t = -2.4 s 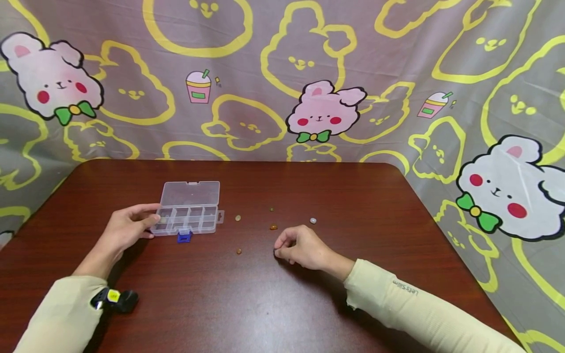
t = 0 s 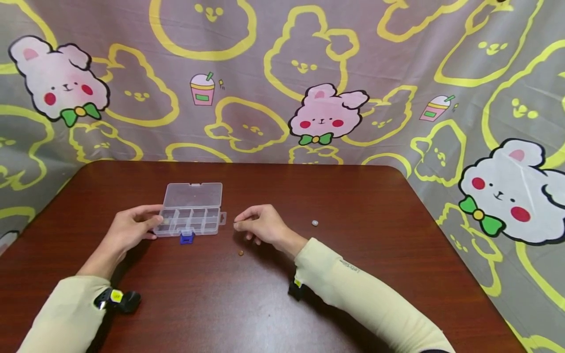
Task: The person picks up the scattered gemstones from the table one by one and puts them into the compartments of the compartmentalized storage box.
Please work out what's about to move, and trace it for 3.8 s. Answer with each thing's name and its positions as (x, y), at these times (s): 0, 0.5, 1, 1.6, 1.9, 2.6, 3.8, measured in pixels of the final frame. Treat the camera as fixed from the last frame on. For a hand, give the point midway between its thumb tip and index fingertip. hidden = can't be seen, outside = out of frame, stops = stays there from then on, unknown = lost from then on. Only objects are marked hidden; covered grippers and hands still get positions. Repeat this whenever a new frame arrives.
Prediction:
small dark gemstone: (235, 224) (223, 215) (212, 211) hidden hidden hidden hidden
right hand: (233, 227) (223, 219) (210, 215) (203, 210) (200, 209) (198, 210) (211, 213)

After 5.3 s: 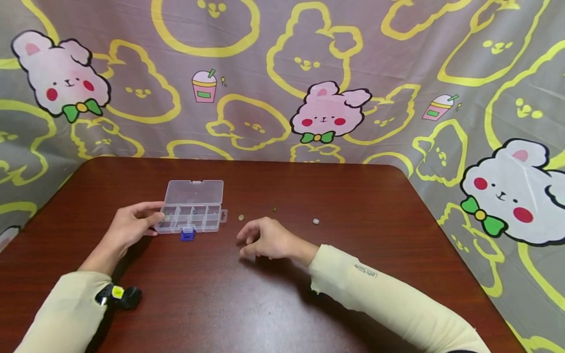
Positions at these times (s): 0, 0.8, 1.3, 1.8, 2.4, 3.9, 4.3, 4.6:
small round amber gemstone: (242, 250) (242, 250) (242, 250) (242, 249) (241, 248) (244, 247) (241, 242) (237, 238)

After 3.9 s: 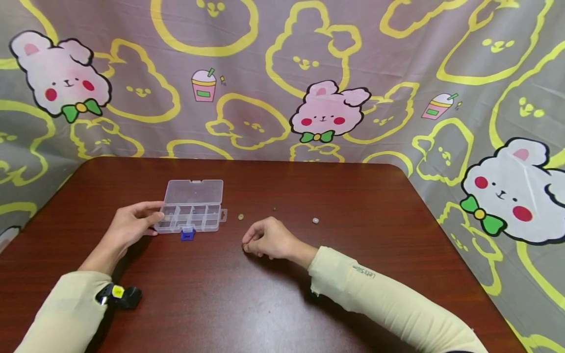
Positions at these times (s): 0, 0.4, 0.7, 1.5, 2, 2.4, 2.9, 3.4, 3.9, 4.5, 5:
small round amber gemstone: (244, 246) (241, 242) (237, 237) (228, 223) (222, 214) (217, 209) hidden hidden hidden hidden hidden
right hand: (244, 248) (240, 244) (236, 241) (227, 225) (221, 216) (215, 210) (212, 207) (210, 207) (212, 207) (219, 206) (233, 210)

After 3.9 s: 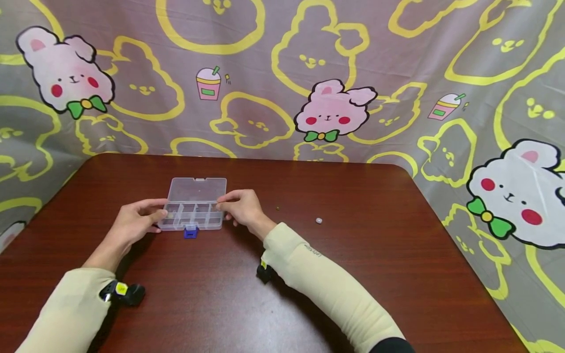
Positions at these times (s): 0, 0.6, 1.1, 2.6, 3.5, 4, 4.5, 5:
right hand: (215, 206) (223, 205) (236, 209) (305, 225) (319, 221) stops

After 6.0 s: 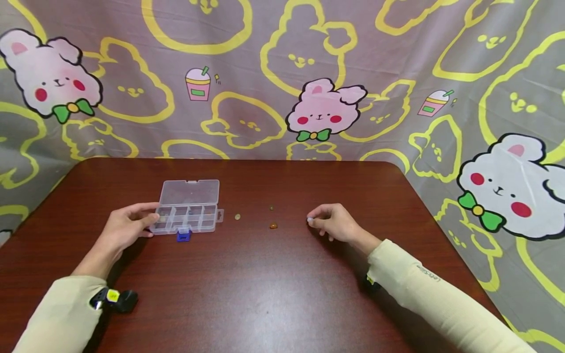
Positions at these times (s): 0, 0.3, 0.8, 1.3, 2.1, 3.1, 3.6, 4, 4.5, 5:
pale white gemstone: (310, 221) (302, 224) (282, 226) (262, 226) (231, 222) (209, 218) stops
right hand: (309, 223) (300, 226) (279, 228) (260, 229) (228, 224) (205, 218) (205, 220) (212, 218) (232, 216) (252, 213)

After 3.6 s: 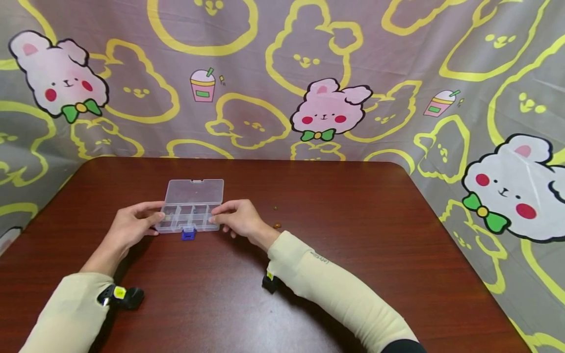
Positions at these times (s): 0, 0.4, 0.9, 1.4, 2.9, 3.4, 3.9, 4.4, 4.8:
right hand: (210, 219) (217, 217) (237, 215) (256, 212) (277, 227) (276, 226) stops

